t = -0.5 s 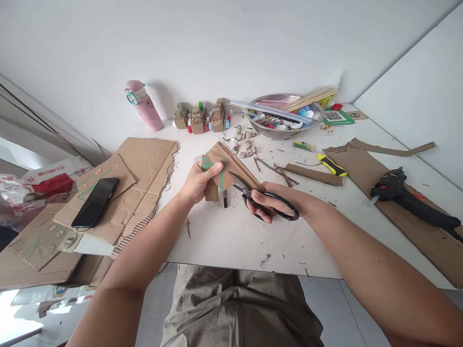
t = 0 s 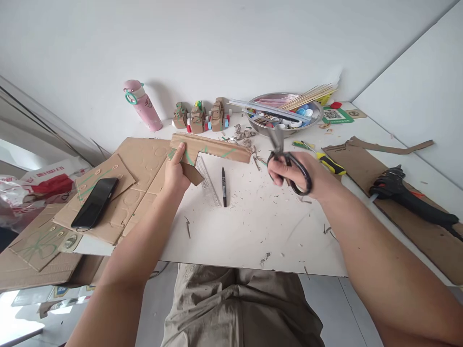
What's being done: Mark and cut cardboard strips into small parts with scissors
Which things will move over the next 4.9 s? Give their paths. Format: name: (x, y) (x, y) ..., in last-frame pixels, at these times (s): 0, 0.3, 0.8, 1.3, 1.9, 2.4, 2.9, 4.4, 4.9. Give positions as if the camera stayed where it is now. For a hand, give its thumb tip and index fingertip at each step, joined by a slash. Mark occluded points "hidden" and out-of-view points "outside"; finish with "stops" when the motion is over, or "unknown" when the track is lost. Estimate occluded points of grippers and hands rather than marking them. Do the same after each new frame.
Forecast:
black-handled scissors: (284, 161) (272, 167) (302, 148) (262, 180) (250, 180) (249, 181) (249, 180) (277, 155) (286, 168)
large notched cardboard piece with green marks: (213, 147) (235, 172) (276, 146) (295, 170) stops
small cardboard strip with green patch: (188, 170) (206, 176) (208, 171) (216, 162) (224, 169) (223, 170) (223, 170) (215, 164) (220, 170)
left hand: (186, 138)/(184, 143) (217, 155)/(213, 156) (202, 147)/(222, 156) (227, 160)/(214, 168) (240, 169)/(228, 179) (244, 175)/(231, 179) (244, 175)/(228, 181) (205, 154)/(205, 144) (213, 156)/(209, 153)
right hand: (259, 166)/(271, 179) (242, 176)/(257, 176) (267, 153)/(286, 156) (239, 178)/(260, 178) (234, 191)/(247, 184) (235, 192)/(247, 188) (232, 189)/(248, 188) (271, 160)/(281, 158) (257, 168)/(258, 173)

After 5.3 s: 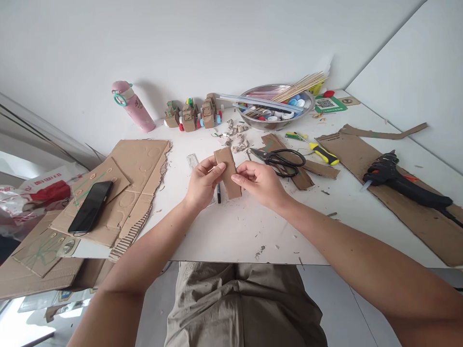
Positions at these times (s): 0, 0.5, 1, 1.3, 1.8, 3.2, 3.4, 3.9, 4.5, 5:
small cardboard strip with green patch: (228, 173) (234, 172) (234, 174) (234, 176) (235, 179) (232, 185) (230, 184) (230, 178) (237, 170) (229, 178)
left hand: (229, 162)/(221, 161) (238, 171)/(228, 170) (236, 171)/(224, 168) (235, 173)/(223, 170) (235, 173)/(220, 174) (235, 163)/(245, 181) (237, 168)/(239, 180) (236, 175)/(248, 168) (245, 180)/(234, 179) (233, 169)/(221, 171)
right hand: (225, 175)/(237, 178) (229, 171)/(236, 169) (232, 170)/(238, 169) (231, 171)/(236, 170) (232, 173)/(239, 173) (231, 174)/(233, 176) (233, 173)/(231, 174) (230, 178)/(225, 169) (235, 165)/(254, 173) (229, 178)/(233, 178)

